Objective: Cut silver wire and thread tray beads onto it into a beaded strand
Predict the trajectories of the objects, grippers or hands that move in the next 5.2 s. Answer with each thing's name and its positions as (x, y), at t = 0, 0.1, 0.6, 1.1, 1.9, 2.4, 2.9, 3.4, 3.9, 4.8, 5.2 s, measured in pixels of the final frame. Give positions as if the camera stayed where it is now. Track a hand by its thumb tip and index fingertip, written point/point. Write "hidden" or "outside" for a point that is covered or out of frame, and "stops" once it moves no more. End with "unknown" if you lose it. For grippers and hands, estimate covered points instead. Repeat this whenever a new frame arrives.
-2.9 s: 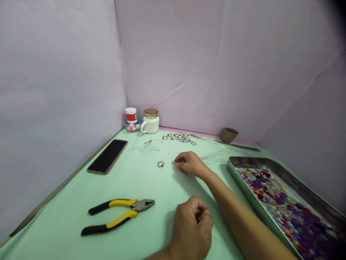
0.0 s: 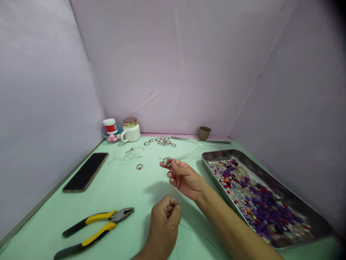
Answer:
wire ring with red beads: (167, 161) (167, 161) (166, 164) (166, 165) (165, 165) (168, 168) (173, 185) stops
left hand: (179, 205)/(177, 215) (179, 206)/(177, 215) (179, 205)/(177, 214) (178, 205)/(177, 214) (178, 206)/(176, 215) (174, 205)/(177, 210) (173, 184)/(174, 189) (175, 185)/(172, 190) (176, 190)/(174, 188) (176, 190)/(174, 189) (169, 189)/(172, 188)
right hand: (170, 161)/(168, 163) (170, 162)/(167, 163) (169, 165)/(168, 166) (168, 167)/(166, 166) (166, 169)/(164, 165) (170, 171)/(169, 169) (176, 184)/(174, 182) (176, 187)/(171, 189) (175, 188)/(173, 188) (174, 187)/(173, 188) (173, 192)/(170, 190)

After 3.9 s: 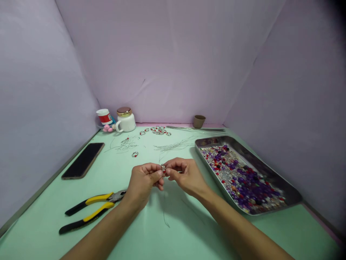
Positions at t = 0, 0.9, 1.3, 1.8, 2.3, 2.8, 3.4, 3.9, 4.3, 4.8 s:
wire ring with red beads: (163, 169) (164, 169) (163, 168) (164, 168) (164, 164) (164, 166) (163, 166) (164, 166) (150, 149) (138, 151)
left hand: (167, 172)/(165, 171) (167, 172)/(165, 171) (160, 171)/(164, 171) (159, 173)/(165, 172) (160, 167)/(159, 169) (161, 171)/(164, 166) (162, 166)/(162, 165) (161, 177)/(162, 168) (163, 186)/(171, 183) (162, 190)/(171, 185)
right hand: (166, 170)/(164, 171) (165, 170)/(165, 171) (163, 173)/(162, 172) (167, 167)/(166, 167) (168, 165)/(167, 164) (166, 165)/(164, 167) (166, 164)/(166, 162) (167, 165)/(168, 163) (151, 149)/(152, 148) (136, 154)/(135, 148)

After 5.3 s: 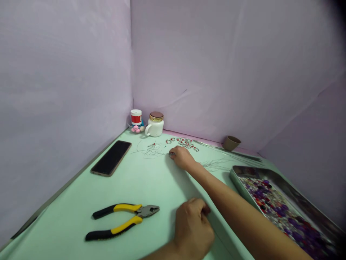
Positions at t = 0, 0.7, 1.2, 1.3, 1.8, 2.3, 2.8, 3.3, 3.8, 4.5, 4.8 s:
wire ring with red beads: (169, 155) (173, 148) stops
bent silver wire: (205, 248) (205, 248) (205, 248) (215, 258) (216, 240) (216, 234) (219, 234) (218, 246) (205, 259) (194, 227) (197, 227)
left hand: (199, 217)/(211, 218) (197, 202)/(199, 197) (210, 225)/(206, 221) (208, 225)/(207, 226) (210, 226)/(213, 233) (204, 229)/(209, 235) (210, 233)/(211, 251) (216, 232)/(214, 238) (216, 235)/(213, 243) (190, 198)/(188, 207) (194, 200)/(193, 211)
right hand: (173, 157)/(170, 156) (220, 227)/(220, 227) (221, 229)/(218, 229) (220, 228)/(217, 229) (218, 229)/(214, 228) (222, 239)/(222, 240) (221, 232)/(221, 235) (220, 244)/(221, 250) (211, 239)/(216, 247) outside (228, 171)/(223, 173)

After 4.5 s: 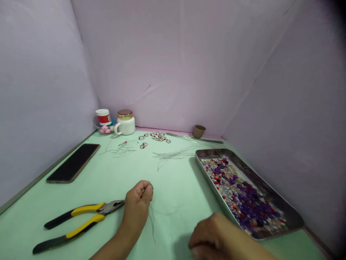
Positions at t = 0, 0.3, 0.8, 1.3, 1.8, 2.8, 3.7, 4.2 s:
bent silver wire: (151, 209) (155, 208) (158, 201) (158, 200) (158, 201) (154, 210) (154, 213) (164, 210)
thin silver wire: hidden hidden hidden hidden hidden (188, 210) (181, 193) hidden
left hand: (151, 185)/(150, 194) (154, 187)/(153, 196) (155, 189)/(153, 199) (155, 189)/(154, 198) (156, 190)/(154, 199) (159, 190)/(158, 197) (161, 191)/(159, 198) (162, 194)/(159, 203)
right hand: (197, 247)/(193, 249) (188, 155)/(185, 158) (182, 158)/(180, 158) (181, 158)/(179, 157) (190, 151)/(188, 154) (186, 209)/(183, 204) (186, 207)/(186, 207) (183, 161)/(180, 162)

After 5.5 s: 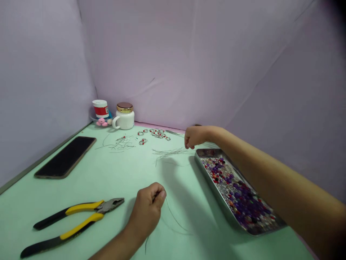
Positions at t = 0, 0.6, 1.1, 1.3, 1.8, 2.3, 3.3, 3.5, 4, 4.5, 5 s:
yellow and black pliers: (89, 212) (89, 212) (89, 212) (89, 212) (89, 212) (91, 213) (154, 253) (159, 245) (151, 249) (152, 251) (144, 241)
bent silver wire: (167, 205) (169, 229) (177, 220) (178, 221) (182, 212) (201, 206) stops
thin silver wire: (187, 149) (183, 189) (177, 206) (177, 207) (198, 184) (174, 236) (186, 233) (187, 233) (184, 232) (186, 236) (186, 235)
left hand: (165, 192)/(162, 202) (169, 196)/(167, 202) (169, 189)/(166, 191) (170, 192)/(166, 200) (165, 198)/(163, 202) (76, 248)/(97, 229) outside/(161, 238) outside/(172, 231) outside/(161, 234) outside/(159, 237) outside/(153, 232)
right hand: (191, 143)/(188, 144) (189, 198)/(186, 197) (182, 214)/(179, 214) (182, 216)/(181, 217) (201, 196)/(197, 196) (187, 252)/(185, 257) (203, 248)/(202, 258) stops

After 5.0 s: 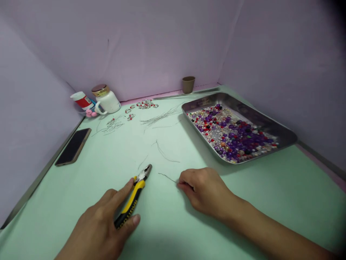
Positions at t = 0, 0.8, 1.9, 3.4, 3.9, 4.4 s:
yellow and black pliers: (135, 188) (135, 186) (149, 194) (124, 182) (136, 188) (133, 191)
left hand: (137, 213)/(136, 181) (136, 208)/(134, 176) (143, 222)/(149, 186) (126, 203)/(125, 175) (136, 214)/(133, 180) (133, 217)/(130, 183)
right hand: (183, 185)/(184, 190) (184, 186)/(183, 190) (189, 182)/(183, 188) (190, 185)/(188, 190) (188, 178)/(185, 182) (185, 177)/(182, 179)

